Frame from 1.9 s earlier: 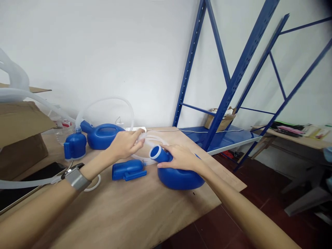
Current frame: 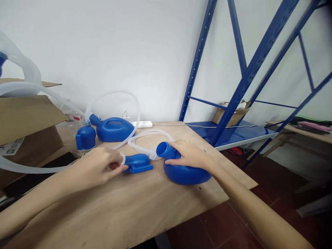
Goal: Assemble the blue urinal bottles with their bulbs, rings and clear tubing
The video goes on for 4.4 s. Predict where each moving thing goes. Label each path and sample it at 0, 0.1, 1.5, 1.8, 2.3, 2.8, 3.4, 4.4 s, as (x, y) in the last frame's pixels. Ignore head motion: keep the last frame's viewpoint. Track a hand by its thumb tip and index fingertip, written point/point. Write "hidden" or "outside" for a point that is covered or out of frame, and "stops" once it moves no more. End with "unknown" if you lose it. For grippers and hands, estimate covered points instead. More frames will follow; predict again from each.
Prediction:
blue urinal bottle: (186, 170) (186, 170) (186, 171) (188, 162) stops
narrow blue bulb with handle: (137, 163) (137, 163) (137, 163) (137, 163) (128, 157) (126, 149) (129, 156) (134, 152)
white plastic ring: (119, 160) (108, 171) (104, 183) (105, 183) (112, 155) (111, 145) (120, 145) (126, 143)
coiled clear tubing: (148, 141) (148, 141) (148, 141) (148, 141) (134, 141) (132, 140) (133, 140) hidden
left hand: (126, 165)/(111, 170) (115, 175)/(102, 182) (104, 189)/(104, 192) (103, 190)/(103, 194) (112, 156)/(115, 148) (121, 157)/(115, 136) (129, 151)/(125, 139) (124, 157)/(125, 135)
right hand: (166, 161)/(168, 147) (166, 161)/(166, 144) (172, 163)/(164, 150) (152, 166)/(145, 143) (127, 162)/(135, 157) (124, 155)/(124, 142) (119, 178)/(123, 135) (125, 161)/(133, 134)

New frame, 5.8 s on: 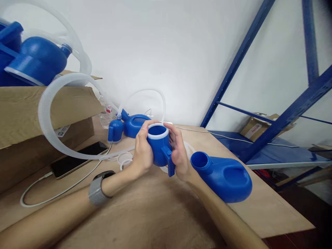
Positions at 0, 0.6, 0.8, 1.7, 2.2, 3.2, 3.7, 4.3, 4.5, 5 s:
blue urinal bottle: (224, 178) (224, 178) (224, 178) (224, 178) (219, 183) (205, 190) (199, 191) stops
narrow blue bulb with handle: (160, 147) (155, 144) (157, 145) (151, 152) (154, 151) stops
white plastic ring: (157, 131) (151, 128) (154, 129) (142, 146) hidden hidden hidden (142, 145) stops
white plastic ring: (127, 165) (127, 165) (127, 165) (129, 166) (153, 158) (165, 155) (160, 155) stops
coiled clear tubing: (188, 150) (186, 153) (186, 152) (187, 145) (193, 145) stops
left hand: (144, 123)/(159, 125) (139, 124)/(152, 122) (141, 125)/(153, 124) (131, 172)/(134, 162) (156, 164)/(159, 150) (168, 161)/(162, 144) (161, 160)/(154, 143) (157, 164)/(159, 148) (157, 163)/(158, 151) (159, 163)/(156, 150)
right hand: (175, 149)/(163, 125) (162, 136)/(157, 124) (164, 138)/(158, 126) (145, 142)/(144, 142) (209, 179)/(205, 153) (173, 171)/(161, 142) (168, 165)/(155, 142) (166, 165)/(155, 144) (165, 164)/(154, 145) (165, 163)/(155, 146)

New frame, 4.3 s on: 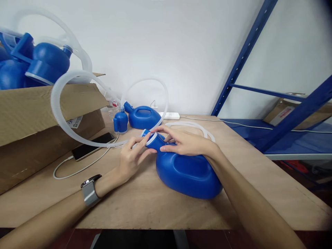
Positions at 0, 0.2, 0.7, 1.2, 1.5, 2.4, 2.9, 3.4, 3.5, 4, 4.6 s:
blue urinal bottle: (187, 172) (187, 173) (185, 173) (185, 175) (190, 173) (201, 173) (199, 191) (217, 165) stops
narrow blue bulb with handle: (146, 133) (146, 133) (146, 133) (146, 133) (146, 133) (146, 133) (146, 133) (146, 133) (146, 138) (147, 140) (144, 146)
white plastic ring: (151, 139) (152, 138) (152, 139) (154, 139) (161, 140) (171, 142) (164, 154) (181, 143) (186, 140) stops
translucent lid with strap: (127, 146) (127, 146) (127, 146) (127, 146) (127, 146) (133, 142) (152, 150) (138, 137) (138, 139) (139, 139) (136, 143)
coiled clear tubing: (189, 129) (189, 129) (189, 129) (189, 129) (189, 129) (189, 129) (189, 129) (189, 129) (189, 129) (181, 130) (176, 132)
left hand: (153, 150)/(152, 134) (152, 148)/(152, 136) (154, 148)/(151, 136) (158, 151)/(154, 136) (164, 155)/(161, 136) (128, 142)/(131, 148) (148, 134)/(152, 136) (142, 126)/(142, 129) (143, 125)/(145, 132) (140, 126)/(144, 127) (136, 134)/(138, 142)
right hand: (160, 149)/(151, 131) (159, 148)/(150, 132) (159, 148)/(151, 133) (157, 152)/(153, 135) (166, 151)/(160, 136) (173, 160)/(170, 137) (168, 174)/(160, 140) (168, 149)/(169, 129) (152, 158)/(151, 137) (152, 146)/(148, 134) (145, 151)/(145, 139)

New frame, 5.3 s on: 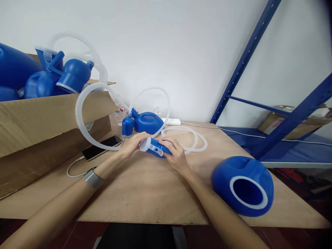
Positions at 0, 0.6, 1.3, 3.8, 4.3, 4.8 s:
narrow blue bulb with handle: (158, 148) (157, 150) (161, 144) (155, 132) (158, 134) (155, 139)
translucent lid with strap: (146, 145) (146, 147) (150, 137) (153, 119) (151, 128) (146, 133)
coiled clear tubing: (185, 139) (189, 140) (189, 140) (194, 146) (198, 136) (190, 138)
left hand: (150, 134)/(150, 140) (154, 134)/(153, 140) (146, 132)/(161, 134) unknown
right hand: (161, 150)/(159, 141) (156, 158)/(155, 149) (166, 147)/(164, 141) (153, 132)/(160, 112) (164, 133)/(162, 129) (161, 138)/(160, 133)

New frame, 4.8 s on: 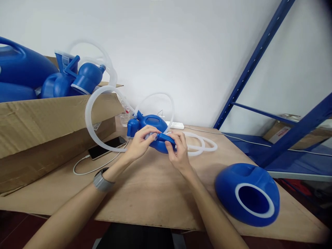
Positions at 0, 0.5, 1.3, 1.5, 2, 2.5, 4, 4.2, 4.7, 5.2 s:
narrow blue bulb with handle: (162, 142) (161, 145) (165, 149) (165, 149) (166, 150) (165, 151) (161, 144) (166, 143) (170, 141) (176, 142)
translucent lid with strap: (153, 136) (158, 139) (165, 145) (164, 145) (165, 145) (163, 146) (157, 144) (161, 143) (164, 140) (167, 140)
coiled clear tubing: (199, 144) (194, 145) (194, 144) (193, 144) (194, 144) (191, 144) (197, 138) stops
left hand: (157, 133)/(160, 134) (160, 139)/(159, 139) (163, 143)/(165, 144) (163, 142)/(165, 144) (163, 143)/(166, 144) (162, 143)/(165, 146) (138, 141)/(139, 140) (149, 154)/(150, 152) (131, 136)/(127, 128) (134, 123)/(132, 125)
right hand: (167, 142)/(165, 137) (160, 143)/(162, 140) (166, 146)/(170, 142) (166, 146)/(169, 141) (168, 147)/(168, 144) (165, 147)/(165, 144) (161, 148)/(162, 144) (166, 146)/(165, 144) (167, 146)/(168, 137) (162, 158)/(163, 144)

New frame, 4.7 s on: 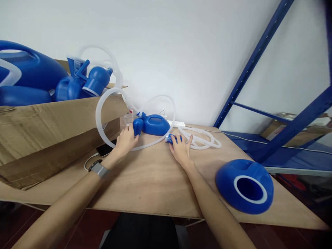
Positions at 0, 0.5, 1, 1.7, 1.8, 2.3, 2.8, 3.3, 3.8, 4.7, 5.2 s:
blue urinal bottle: (244, 185) (244, 185) (242, 183) (200, 174) (200, 173) (200, 173) (198, 171) (190, 165) stops
white plastic ring: (250, 190) (250, 190) (251, 189) (180, 154) (180, 154) (180, 154) (176, 149) (168, 151) stops
coiled clear tubing: (200, 138) (200, 138) (200, 138) (200, 138) (200, 138) (200, 138) (200, 138) (200, 138) (200, 138) (206, 133) (204, 132)
wide blue bulb with handle: (137, 127) (140, 124) (142, 131) (140, 130) (141, 130) (143, 130) (144, 131) (147, 130) (145, 130) (138, 128) (140, 127)
left hand: (137, 135)/(133, 127) (140, 122)/(137, 124) (144, 128)/(140, 126) (141, 130)/(138, 122) (141, 131)/(139, 122) (140, 135)/(141, 123) (145, 135)/(141, 131) (149, 131)/(144, 129) (148, 132)/(144, 130) (133, 131)/(130, 124) (139, 133)/(137, 121)
right hand: (171, 143)/(171, 136) (166, 155)/(167, 142) (251, 201)/(245, 173) (183, 165)/(188, 151) (183, 166)/(188, 151) (183, 165)/(188, 152) (179, 160)/(184, 148) (165, 130)/(163, 128) (163, 145)/(158, 139) (198, 136)/(197, 134) (207, 142)/(208, 134)

